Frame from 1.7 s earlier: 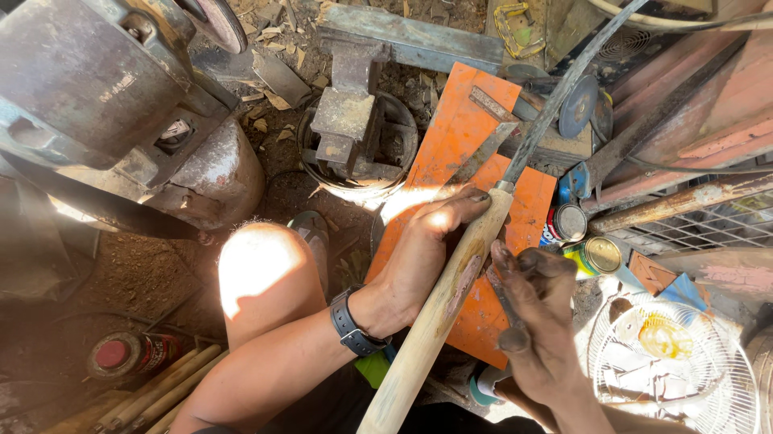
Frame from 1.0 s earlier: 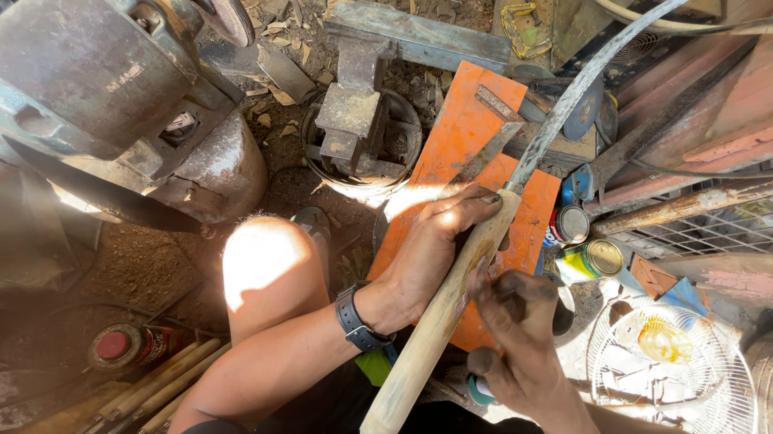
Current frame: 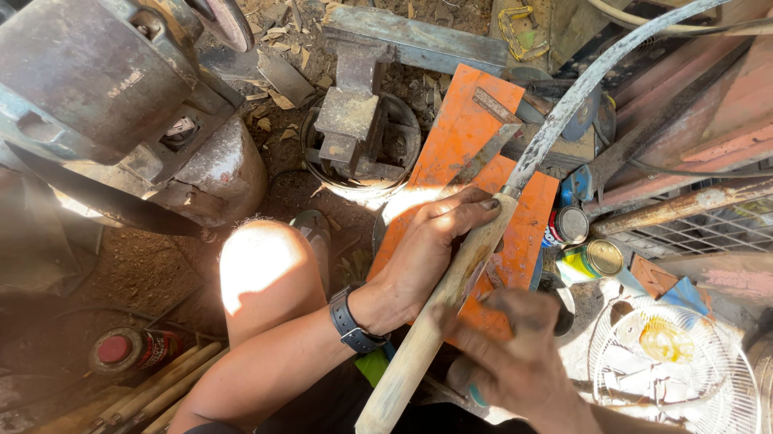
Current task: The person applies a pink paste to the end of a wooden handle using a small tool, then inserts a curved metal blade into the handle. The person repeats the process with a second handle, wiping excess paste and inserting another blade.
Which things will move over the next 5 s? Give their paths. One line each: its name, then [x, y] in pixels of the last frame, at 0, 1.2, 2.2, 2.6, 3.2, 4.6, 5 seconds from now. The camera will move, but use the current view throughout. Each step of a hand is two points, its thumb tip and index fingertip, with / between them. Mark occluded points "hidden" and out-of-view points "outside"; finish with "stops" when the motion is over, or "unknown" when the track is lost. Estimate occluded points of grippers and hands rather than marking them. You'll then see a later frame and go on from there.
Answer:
curved sickle with wooden handle: [495, 217] [502, 216] [545, 243] [539, 244] [538, 239] [349, 169] [298, 168]
left hand: [485, 209]/[498, 223] [485, 209]/[504, 228] [539, 269]/[552, 243] [542, 278]/[542, 254] [525, 268]/[530, 234] [353, 211]/[343, 171] [309, 210]/[292, 177]
right hand: [448, 360]/[448, 313] [478, 328]/[472, 285] [583, 306]/[574, 239] [594, 307]/[582, 258] [578, 326]/[585, 273] [346, 293]/[350, 289] [334, 296]/[332, 282]

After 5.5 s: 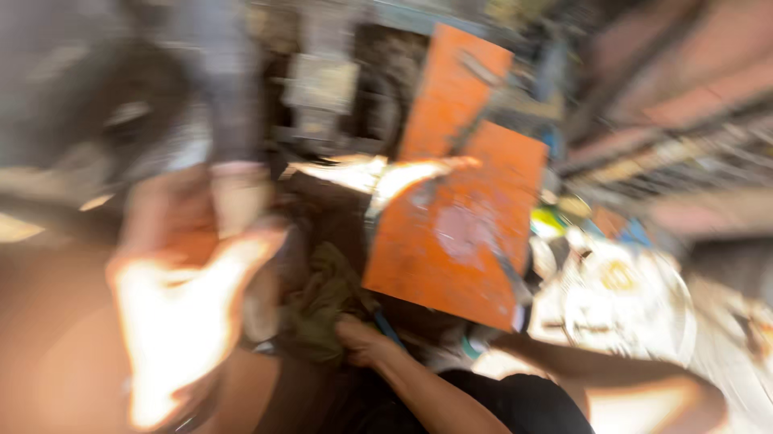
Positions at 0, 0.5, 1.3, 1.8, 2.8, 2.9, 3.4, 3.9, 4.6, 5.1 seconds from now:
curved sickle with wooden handle: [239, 193] [261, 209] [306, 209] [341, 212] [347, 216] [345, 217] [349, 219] [335, 227] [236, 201] [317, 198]
olive green rag: [320, 307] [316, 307] [369, 273] [349, 261] [360, 268] [359, 266] [352, 263] [367, 271] [341, 314] [324, 343]
left hand: [275, 223]/[235, 173] [300, 250]/[262, 199] [313, 245]/[306, 204] [331, 252]/[322, 225] [336, 262]/[336, 233] [337, 261]/[331, 235] [333, 262]/[322, 236] [324, 255]/[335, 219] [204, 211]/[242, 172] [283, 202]/[328, 183]
right hand: [315, 319]/[303, 318] [325, 347]/[311, 318] [404, 230]/[381, 204] [346, 234]/[345, 216] [361, 232]/[353, 225] [361, 237]/[352, 227] [359, 235]/[351, 231] [376, 230]/[365, 223] [338, 308]/[336, 274] [352, 287]/[323, 287]

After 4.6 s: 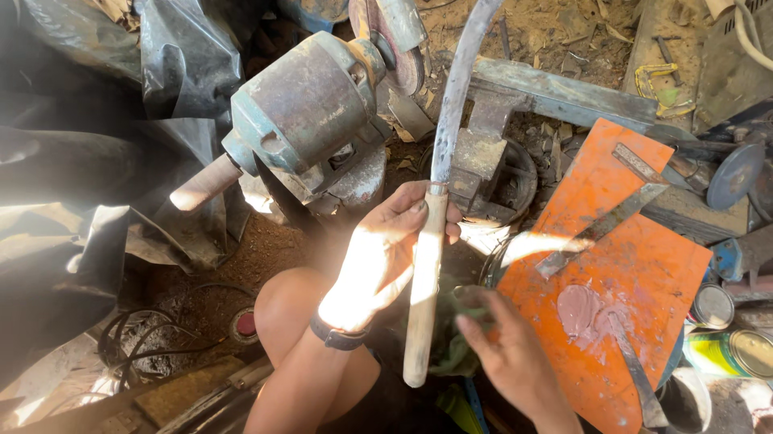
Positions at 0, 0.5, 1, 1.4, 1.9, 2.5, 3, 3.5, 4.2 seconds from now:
curved sickle with wooden handle: [436, 207] [487, 223] [519, 231] [517, 221] [294, 156] [231, 304] [251, 326] [256, 336] [262, 334]
olive green rag: [457, 332] [435, 350] stops
left hand: [419, 206]/[443, 192] [472, 214]/[502, 213] [509, 224]/[535, 221] [507, 214]/[539, 211] [321, 185]/[248, 146] [245, 302]/[231, 296] [268, 312]/[265, 315] [268, 321]/[270, 329] [268, 319]/[276, 326]
right hand: [460, 323]/[462, 298] [489, 299]/[459, 297] [518, 294]/[481, 296] [514, 297]/[491, 309] [540, 281]/[525, 279] [435, 342]/[417, 327] [380, 365]/[372, 361] [333, 379]/[326, 373] [327, 383]/[322, 379]

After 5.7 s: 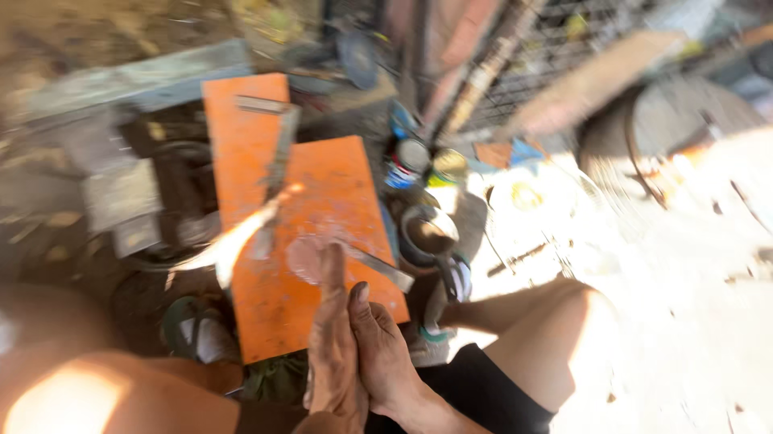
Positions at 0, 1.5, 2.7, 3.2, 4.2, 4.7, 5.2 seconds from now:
curved metal blade: hidden hidden [270, 7] outside [288, 124] [305, 132] [304, 131]
wooden handle with metal ferrule: hidden hidden [357, 238] [334, 242] [399, 248] [406, 230] [402, 235]
left hand: [301, 332]/[333, 254] [399, 364]/[403, 345] outside/[234, 21] outside/[156, 43] [289, 166]/[304, 168] [295, 176]/[298, 156] [298, 157]/[298, 130]
right hand: [369, 301]/[322, 311] [546, 291]/[536, 292] [339, 307]/[347, 289] [337, 315]/[343, 292] [374, 296]/[381, 261] [401, 258]/[394, 227] [397, 261]/[399, 220]

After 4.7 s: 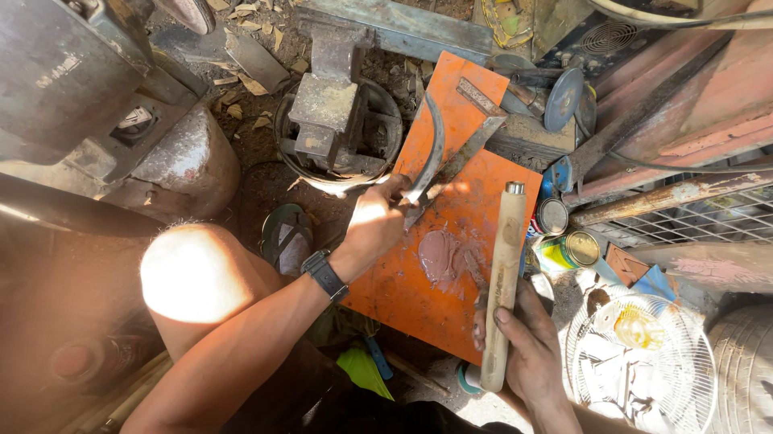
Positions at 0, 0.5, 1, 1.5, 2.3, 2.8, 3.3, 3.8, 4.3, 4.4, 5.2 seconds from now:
small metal spatula: [476, 272] [476, 272] [476, 272] [476, 272] [476, 272] hidden hidden hidden hidden [496, 292] [501, 268]
curved metal blade: [428, 171] [419, 168] [438, 153] [432, 160] stops
wooden handle with metal ferrule: [504, 287] [494, 289] [486, 292] [483, 324] [338, 17] [443, 143] [499, 258] [498, 290] [470, 270] [453, 243] [415, 250]
left hand: [402, 206]/[408, 188] [403, 188]/[409, 163] [420, 179]/[428, 156] [451, 263]/[491, 264] [348, 66]/[343, 53] [406, 87]/[424, 59] [532, 288]/[531, 229] [503, 323]/[542, 306] [463, 283]/[481, 257] [467, 271]/[469, 242] [427, 269]/[424, 251]
right hand: [496, 313]/[489, 280] [488, 313]/[492, 273] [482, 318]/[484, 273] [499, 314]/[486, 282] [493, 300]/[483, 293] [513, 274]/[474, 273] [454, 312]/[464, 275] [485, 303]/[504, 255] [496, 290]/[514, 273] [489, 296]/[513, 280] [530, 292]/[516, 267]

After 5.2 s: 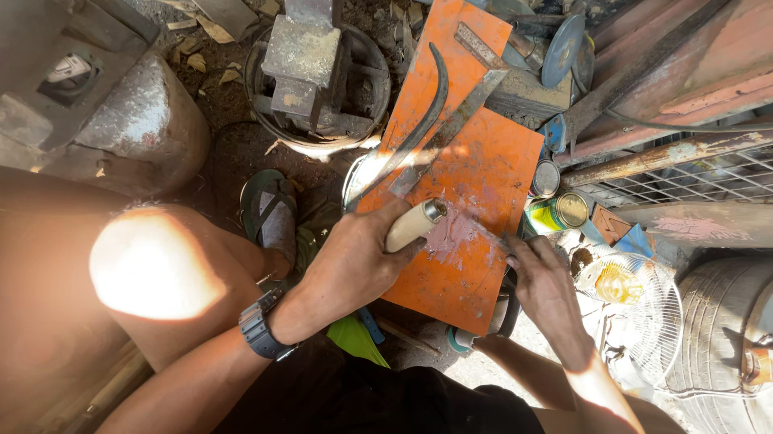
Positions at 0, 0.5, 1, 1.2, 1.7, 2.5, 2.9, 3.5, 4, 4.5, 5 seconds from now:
small metal spatula: [493, 239] [476, 250] [462, 266] [485, 267] [517, 260] [527, 250] [512, 241] [524, 238] [478, 283] stops
wooden handle with metal ferrule: [408, 228] [409, 214] [392, 201] [391, 201] [438, 256] [439, 255] [442, 251] [418, 234] [421, 237] [429, 231] [442, 222]
left hand: [422, 248]/[418, 229] [430, 235]/[420, 223] [419, 219]/[413, 195] [417, 220]/[408, 197] [458, 284]/[460, 263] [454, 279]/[459, 255] [461, 275]/[466, 240] [442, 254]/[440, 243] [442, 257]/[433, 253] [450, 250]/[444, 246] [469, 244]/[460, 238]
right hand: [521, 261]/[508, 237] [518, 275]/[489, 246] [516, 295]/[477, 260] [490, 282]/[480, 257] [517, 280]/[530, 251] [590, 288]/[562, 255] [539, 274]/[555, 253] [540, 274]/[541, 262] [536, 250]/[533, 248] [503, 274]/[498, 275] [560, 259]/[566, 240]

